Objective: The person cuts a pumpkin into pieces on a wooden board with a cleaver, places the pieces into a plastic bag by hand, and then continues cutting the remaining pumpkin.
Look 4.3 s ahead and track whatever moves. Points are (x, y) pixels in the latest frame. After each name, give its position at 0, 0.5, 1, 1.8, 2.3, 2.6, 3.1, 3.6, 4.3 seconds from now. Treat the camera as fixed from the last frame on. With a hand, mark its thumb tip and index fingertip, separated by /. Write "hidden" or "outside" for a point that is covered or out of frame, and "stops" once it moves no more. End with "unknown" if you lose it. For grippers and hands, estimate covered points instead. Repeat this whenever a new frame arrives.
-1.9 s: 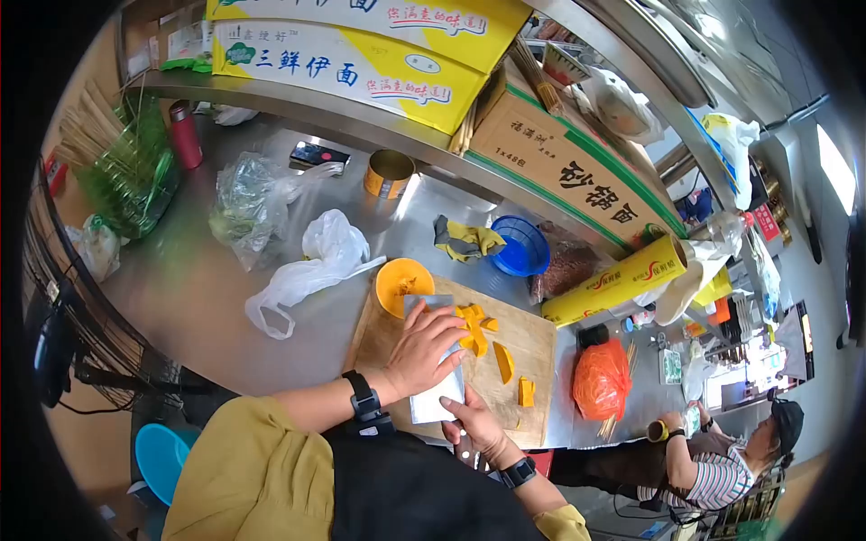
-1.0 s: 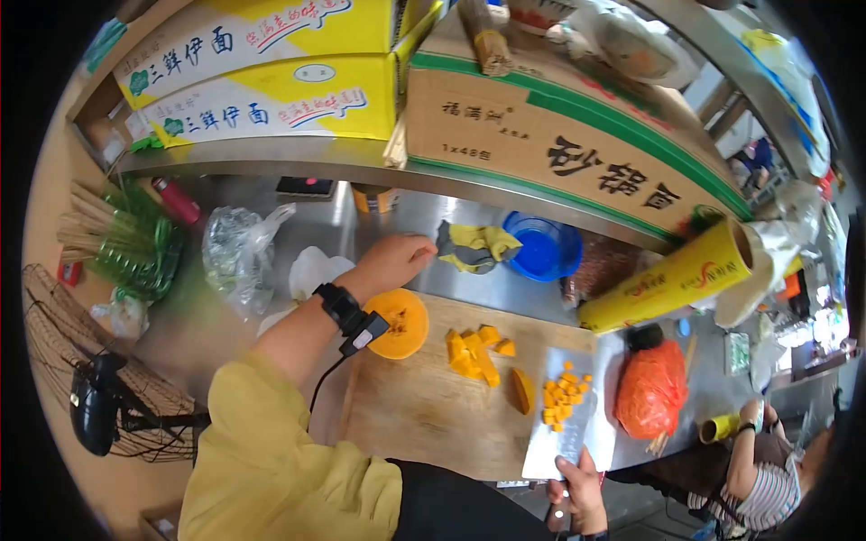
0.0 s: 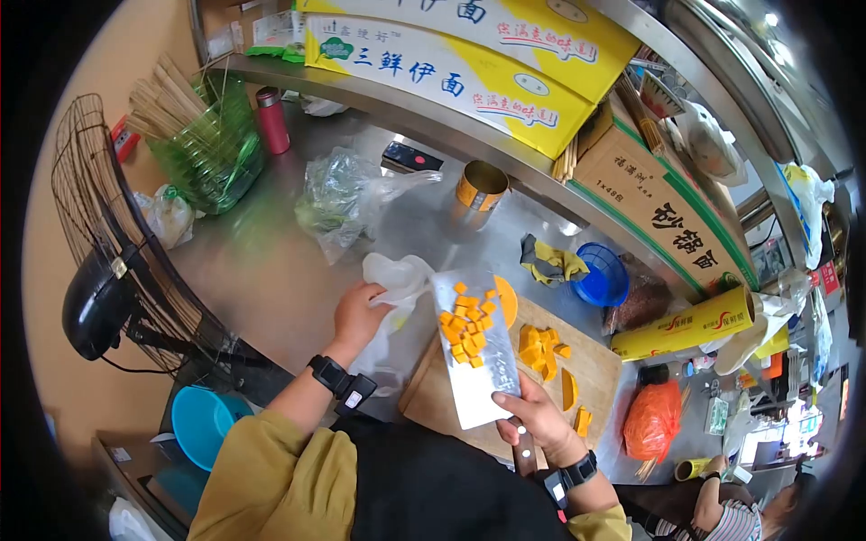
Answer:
steel cleaver with wooden handle: (478, 354) (435, 357) (408, 350) (389, 347) (450, 333) (520, 367) (600, 414) (561, 449) (561, 447)
white plastic bag: (390, 298) (365, 319) (358, 326) (338, 310) stops
bunch of diced pumpkin cubes: (467, 325) (420, 335) (391, 325) (381, 319) (331, 310) stops
left hand: (387, 304)/(384, 295) (331, 283)/(350, 282) (326, 296)/(348, 291) (375, 326)/(376, 308) (374, 319)/(375, 311) (403, 361)/(407, 354) (336, 304)/(342, 296) (516, 368)/(529, 364) (569, 391)/(581, 387)
right hand: (496, 399)/(488, 379) (457, 387)/(451, 375) (433, 377)/(424, 363) (395, 354)/(397, 347) (473, 368)/(463, 338) (534, 408)/(531, 378) (590, 456)/(598, 435) (556, 487)/(562, 478) (547, 488)/(556, 484)

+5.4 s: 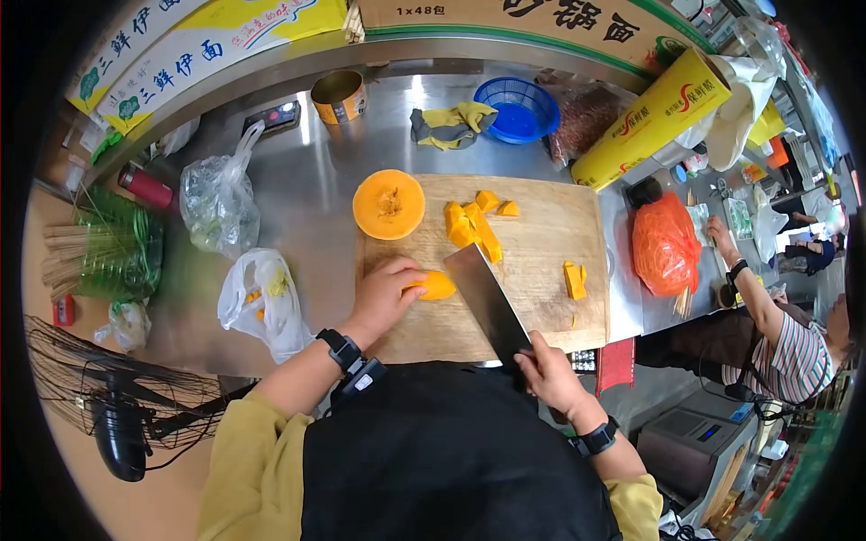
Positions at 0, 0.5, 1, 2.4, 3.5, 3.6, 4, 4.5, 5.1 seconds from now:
steel cleaver with wooden handle: (489, 306) (470, 297) (469, 292) (459, 296) (444, 293) (448, 296) (515, 279) (498, 301) (473, 294)
curved pumpkin wedge: (432, 285) (422, 283) (422, 282) (414, 287) (414, 287) (414, 286) (430, 286) (440, 285) (427, 283)
left hand: (421, 291)/(424, 279) (416, 290)/(415, 280) (415, 296)/(413, 284) (404, 299)/(396, 288) (406, 302)/(397, 291) (408, 299)/(397, 289) (421, 306)/(418, 296) (433, 290)/(434, 276) (428, 285)/(422, 275)
right hand: (516, 360)/(526, 350) (488, 347)/(492, 333) (483, 345)/(494, 326) (476, 340)/(476, 319) (464, 333)/(458, 313) (471, 332)/(463, 316) (527, 332)/(529, 310) (513, 355)/(517, 335) (490, 343)/(491, 321)

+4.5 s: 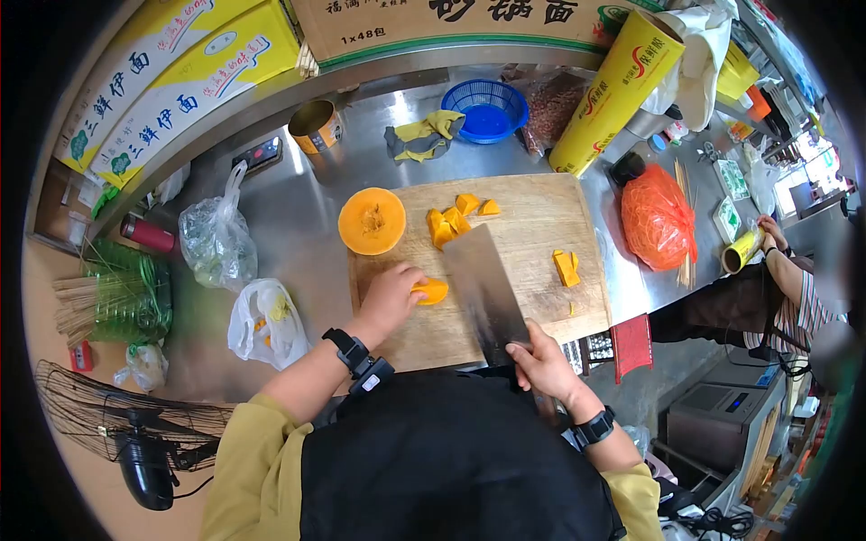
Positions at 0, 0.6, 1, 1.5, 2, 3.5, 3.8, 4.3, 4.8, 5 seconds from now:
steel cleaver with wooden handle: (486, 298) (461, 295) (449, 293) (441, 296) (457, 287) (544, 285) (527, 310) (453, 296) (491, 282) (488, 288)
curved pumpkin wedge: (429, 291) (416, 290) (413, 290) (411, 295) (419, 292) (434, 293) (440, 296) (431, 298) (436, 291) (434, 306)
thin pumpkin trimming: hidden hidden hidden hidden (401, 279) (555, 262) (543, 260) stops
left hand: (423, 296)/(422, 282) (418, 292)/(410, 283) (417, 290)/(409, 283) (414, 293)/(408, 289) (394, 283)/(392, 272) (424, 314)/(423, 285) (429, 300)/(428, 281) (420, 305)/(411, 274) (436, 302)/(438, 281) (434, 296)/(426, 280)
right hand: (508, 348)/(511, 329) (483, 340)/(483, 318) (469, 335)/(467, 319) (460, 328)/(455, 312) (477, 330)/(476, 308) (575, 330)/(578, 319) (554, 356)/(558, 344) (501, 338)/(508, 328) (520, 334)/(528, 326) (518, 343)/(526, 335)

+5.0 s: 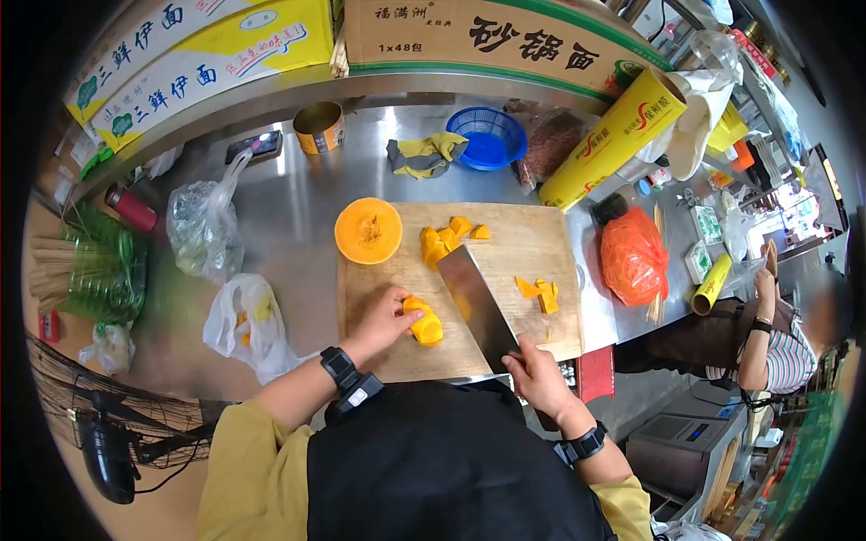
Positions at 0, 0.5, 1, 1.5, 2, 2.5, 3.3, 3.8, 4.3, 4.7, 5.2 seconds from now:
steel cleaver with wooden handle: (479, 308) (450, 321) (439, 322) (434, 327) (427, 304) (501, 316) (495, 342) (491, 343) (491, 340) (490, 337) (490, 332)
pumpkin slice: hidden hidden hidden hidden hidden (422, 330) (410, 339) (401, 343) (389, 315) (380, 293) (380, 293)
left hand: (424, 311)/(415, 295) (414, 341)/(414, 321) (418, 337)/(419, 317) (414, 333)/(416, 317) (414, 334)/(417, 316) (424, 306)/(433, 294) (412, 352)/(415, 334) (400, 360)/(411, 338) (397, 315)/(404, 295) (417, 330)/(422, 312) (422, 342)/(421, 324)
right hand: (505, 362)/(511, 354) (481, 368)/(489, 359) (470, 378)/(478, 368) (475, 381)/(474, 369) (456, 347)/(460, 333) (521, 370)/(522, 354) (522, 390)/(528, 378) (509, 389)/(519, 377) (510, 387)/(519, 376) stops

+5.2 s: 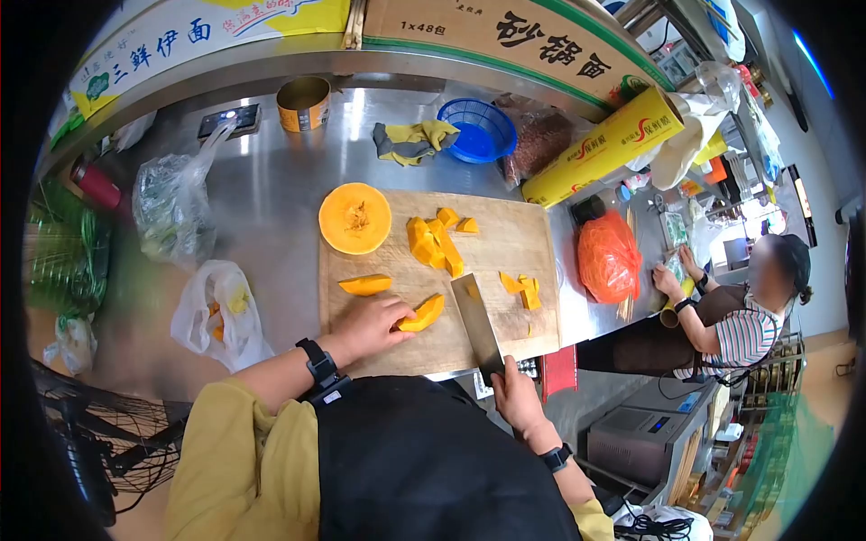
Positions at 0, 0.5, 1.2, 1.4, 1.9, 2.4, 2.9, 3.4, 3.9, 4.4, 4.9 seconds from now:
steel cleaver with wooden handle: (478, 327) (460, 334) (453, 336) (452, 337) (452, 337) (454, 338) (457, 340) (466, 338) (472, 331) (462, 311) (428, 296)
pumpkin slice: (365, 284) (365, 284) (365, 284) (365, 284) (365, 284) (365, 284) (365, 284) (376, 287) (423, 303) stops
left hand: (411, 337)/(410, 318) (413, 346)/(405, 326) (413, 345)/(408, 327) (414, 345)/(409, 326) (415, 346)/(409, 327) (413, 343)/(411, 326) (409, 334)/(410, 322) (374, 299)/(377, 280) (416, 329)/(421, 303) (398, 318)/(409, 302) (404, 320)/(412, 296)
right hand: (493, 377)/(503, 367) (481, 385)/(488, 371) (482, 388)/(487, 379) (482, 390)/(486, 382) (483, 394)/(486, 384) (483, 393)/(488, 381) (484, 392)/(491, 383) (487, 390)/(494, 374) (496, 382)/(502, 370) (493, 361)/(499, 349) (472, 341)/(478, 331)

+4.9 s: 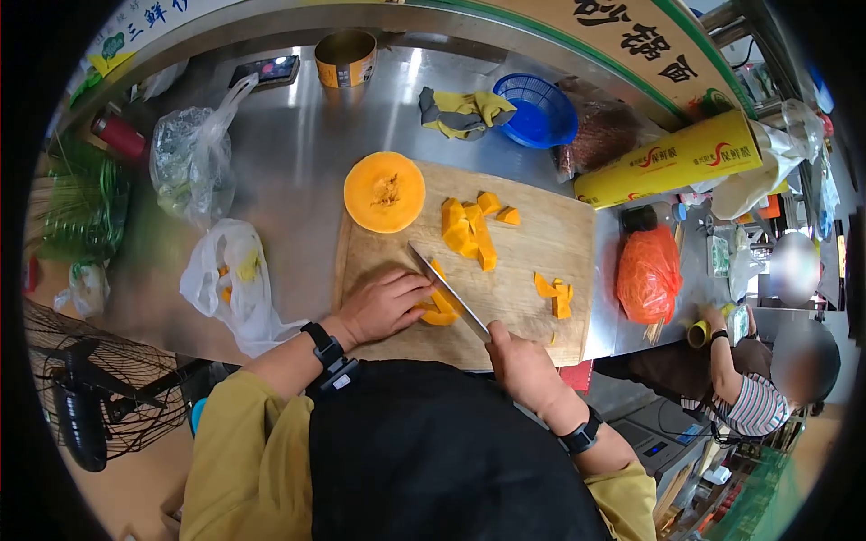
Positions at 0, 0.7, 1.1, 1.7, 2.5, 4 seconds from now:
steel cleaver with wooden handle: (451, 292) (469, 297) (461, 300) (464, 295) (456, 277) (458, 287)
left hand: (421, 313)/(434, 289) (437, 297)/(439, 287) (433, 298)/(435, 292) (436, 296)/(437, 290) (437, 306)/(438, 293) (406, 316)/(408, 307)

